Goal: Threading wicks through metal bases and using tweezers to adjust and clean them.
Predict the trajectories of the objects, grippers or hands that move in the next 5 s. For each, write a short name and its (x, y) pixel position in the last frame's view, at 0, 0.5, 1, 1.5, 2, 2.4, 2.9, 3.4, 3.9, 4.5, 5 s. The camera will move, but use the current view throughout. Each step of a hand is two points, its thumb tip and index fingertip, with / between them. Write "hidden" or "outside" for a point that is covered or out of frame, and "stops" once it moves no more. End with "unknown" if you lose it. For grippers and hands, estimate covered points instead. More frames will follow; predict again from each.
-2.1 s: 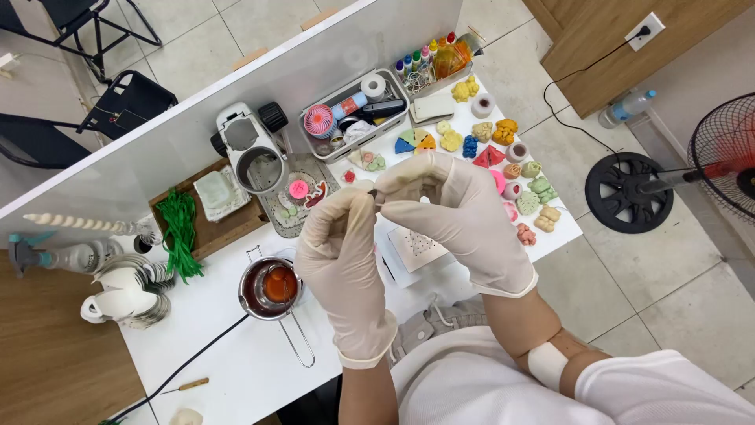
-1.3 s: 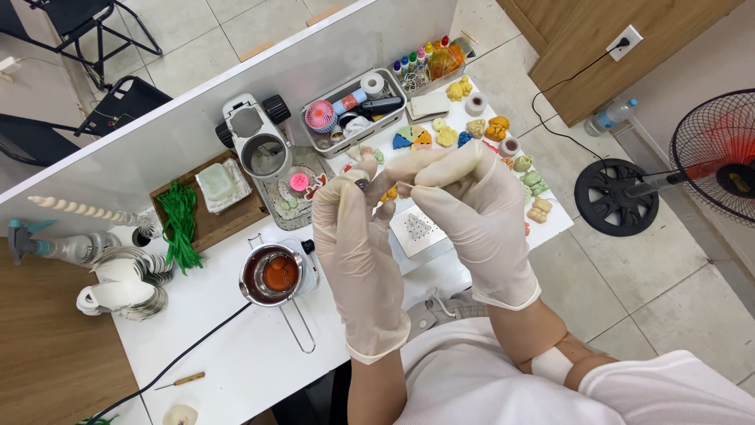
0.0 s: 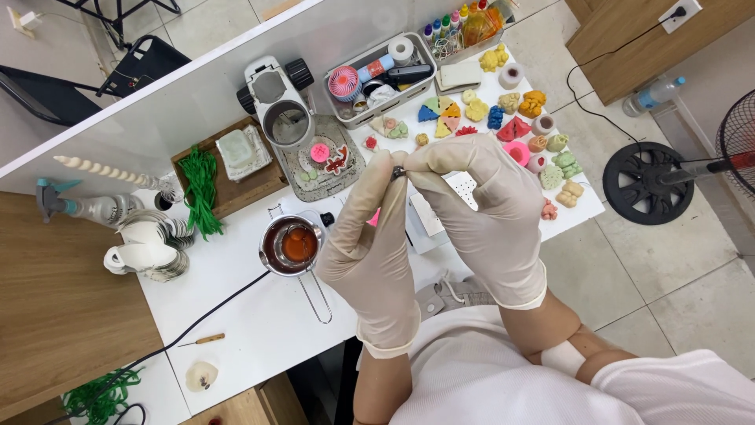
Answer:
small round metal wick base: (398, 172) (387, 177) (381, 177) (388, 183) (394, 201) (387, 209) (386, 199) (385, 190) (381, 182) (384, 178) (385, 174)
short white wick: (407, 172) (394, 180) (388, 182) hidden hidden hidden hidden hidden hidden (389, 181) (390, 178)
left hand: (403, 191)/(377, 164) (391, 197)/(366, 167) (385, 192)/(364, 165) (396, 199)/(374, 165) (402, 216)/(377, 188) (404, 223)/(375, 201) (376, 198)/(365, 182) (386, 205)/(371, 176) (384, 196)/(364, 170) (387, 188)/(374, 169) (389, 188)/(375, 169)
right hand: (413, 176)/(426, 159) (403, 181)/(416, 168) (396, 185)/(411, 174) (397, 177)/(415, 168) (411, 206)/(422, 199) (407, 211)/(411, 200) (401, 199)/(416, 188) (401, 190)/(414, 179) (399, 186)/(411, 173) (401, 184)/(413, 170) (399, 178)/(412, 169)

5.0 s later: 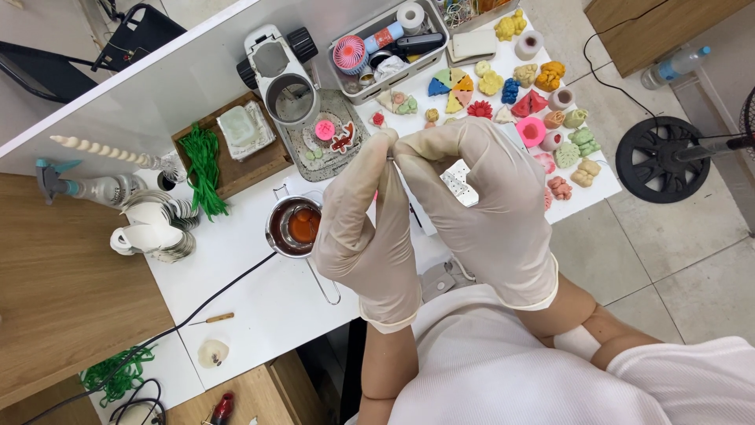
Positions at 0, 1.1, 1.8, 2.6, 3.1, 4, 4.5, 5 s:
small round metal wick base: (389, 155) hidden (383, 170) (408, 180) (412, 177) (399, 172) (404, 186) (410, 206)
short white wick: (394, 159) (404, 151) (415, 146) hidden hidden (404, 169) hidden hidden
left hand: (392, 170)/(378, 150) (375, 168)/(359, 144) (391, 183)/(368, 159) (420, 194)/(388, 166) (423, 189)/(402, 166) (402, 186)/(383, 159) (416, 195)/(395, 179) (429, 216)/(408, 205)
right hand: (405, 159)/(419, 149) (390, 167)/(413, 126) (430, 153)/(438, 136) (425, 172)/(448, 151) (425, 172)/(452, 152) (411, 174)/(430, 165) (406, 184)/(424, 169) (409, 202)/(433, 193)

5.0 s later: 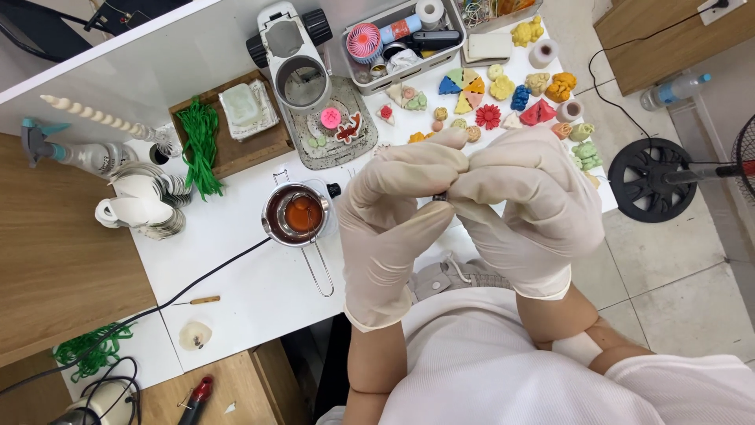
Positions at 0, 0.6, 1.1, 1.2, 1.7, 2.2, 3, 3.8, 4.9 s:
small round metal wick base: (440, 197) (461, 214) (465, 189) (466, 190) (452, 179) (468, 198) (397, 176) (413, 180) (456, 224)
left hand: (458, 209)/(438, 195) (479, 227)/(453, 216) (491, 205)/(457, 184) (490, 203)/(456, 186) (472, 194)/(446, 176) (485, 211)/(458, 199) (391, 192)/(403, 173) (397, 190)/(395, 167) (483, 244)/(442, 214)
right hand: (436, 193)/(467, 185) (454, 200)/(486, 201) (459, 171)/(487, 189) (462, 175)/(487, 187) (448, 175)/(477, 175) (449, 185)/(487, 188) (413, 197)/(444, 165) (432, 182)/(451, 166) (456, 203)/(482, 203)

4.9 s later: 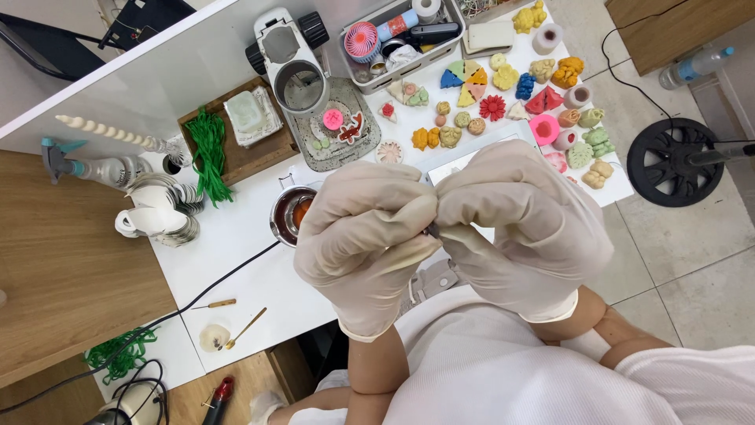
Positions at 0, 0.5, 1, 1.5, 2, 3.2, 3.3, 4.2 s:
small round metal wick base: (431, 230) (432, 219) (439, 210) (425, 204) (309, 196) (310, 257) (311, 256) (383, 232)
long metal tweezers: (321, 185) (321, 185) (321, 185) (321, 185) (321, 185) hidden hidden (534, 220)
left hand: (458, 249)/(417, 222) (466, 233)/(430, 201) (452, 218)/(432, 192) (450, 216)/(425, 185) (322, 210)/(287, 174) (320, 268)/(302, 246) (322, 269)/(304, 249) (398, 243)/(380, 216)
right hand: (433, 210)/(455, 209) (433, 211)/(459, 201) (432, 211)/(452, 200) (427, 205)/(454, 173) (399, 142)/(397, 119) (369, 196)/(367, 182) (371, 192)/(365, 181) (516, 228)/(505, 216)

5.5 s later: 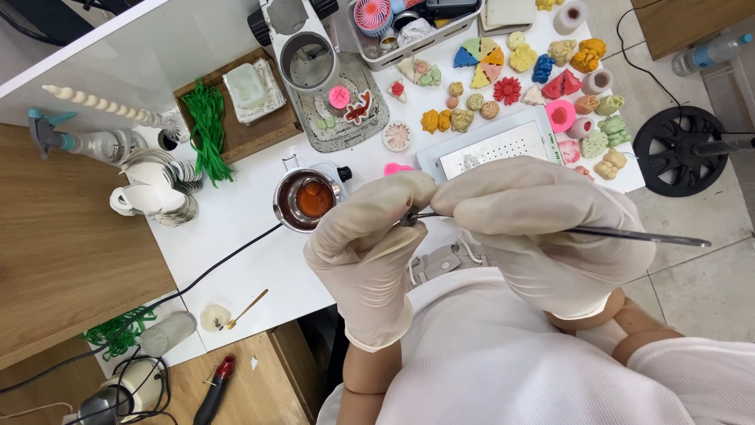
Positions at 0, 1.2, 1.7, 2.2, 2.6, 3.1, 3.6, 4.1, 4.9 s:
small round metal wick base: (408, 220) (419, 216) (417, 215) (416, 214) (421, 212) (429, 213) (430, 213) (426, 211) (438, 213)
long metal tweezers: (569, 229) (539, 279) (575, 248) (564, 238) (566, 238) (554, 299) (582, 252) (570, 241) (563, 280)
left hand: (429, 230)/(399, 214) (440, 228)/(405, 211) (435, 226)/(406, 204) (435, 226)/(404, 210) (439, 225)/(408, 202) (442, 223)/(410, 209) (448, 227)/(413, 210) (441, 222)/(412, 200) (451, 226)/(423, 204)
right hand: (465, 225)/(479, 214) (451, 248)/(458, 222) (478, 246)/(484, 223) (464, 223)/(479, 217) (465, 229)/(475, 211) (473, 260)/(456, 218) (476, 239)/(484, 202) (471, 224)/(491, 214) (470, 247)/(472, 211)

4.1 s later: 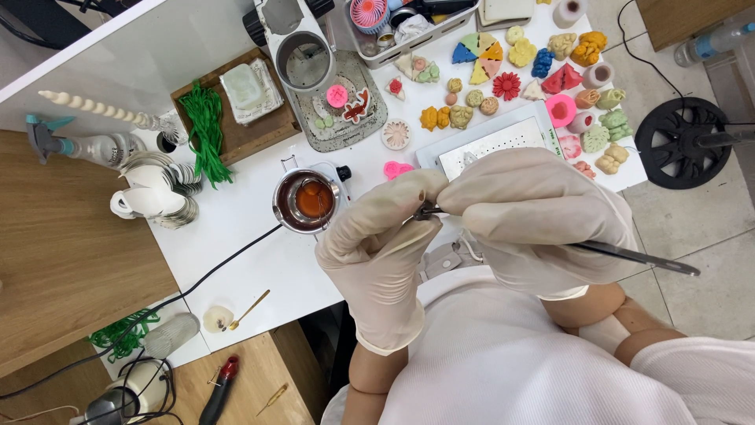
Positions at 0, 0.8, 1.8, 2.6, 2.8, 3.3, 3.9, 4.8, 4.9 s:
small round metal wick base: (422, 211) (434, 213) (426, 215) (429, 214) (429, 215) (435, 215) (385, 198) (399, 184) (403, 186)
long metal tweezers: (566, 241) (561, 280) (573, 243) (577, 262) (560, 286) (559, 291) (585, 76) (516, 242) (526, 233)
left hand: (437, 223)/(408, 201) (448, 227)/(419, 205) (442, 226)/(415, 204) (444, 226)/(417, 205) (444, 224)/(417, 205) (451, 229)/(419, 205) (374, 216)/(380, 185) (388, 196)/(394, 167) (389, 194)/(397, 168)
right hand: (467, 225)/(486, 214) (467, 247)/(468, 211) (469, 230)/(489, 218) (470, 241)/(472, 223) (471, 244)/(467, 215) (485, 249)/(463, 211) (534, 106)/(553, 77) (424, 214)/(494, 230) (428, 205)/(495, 222)

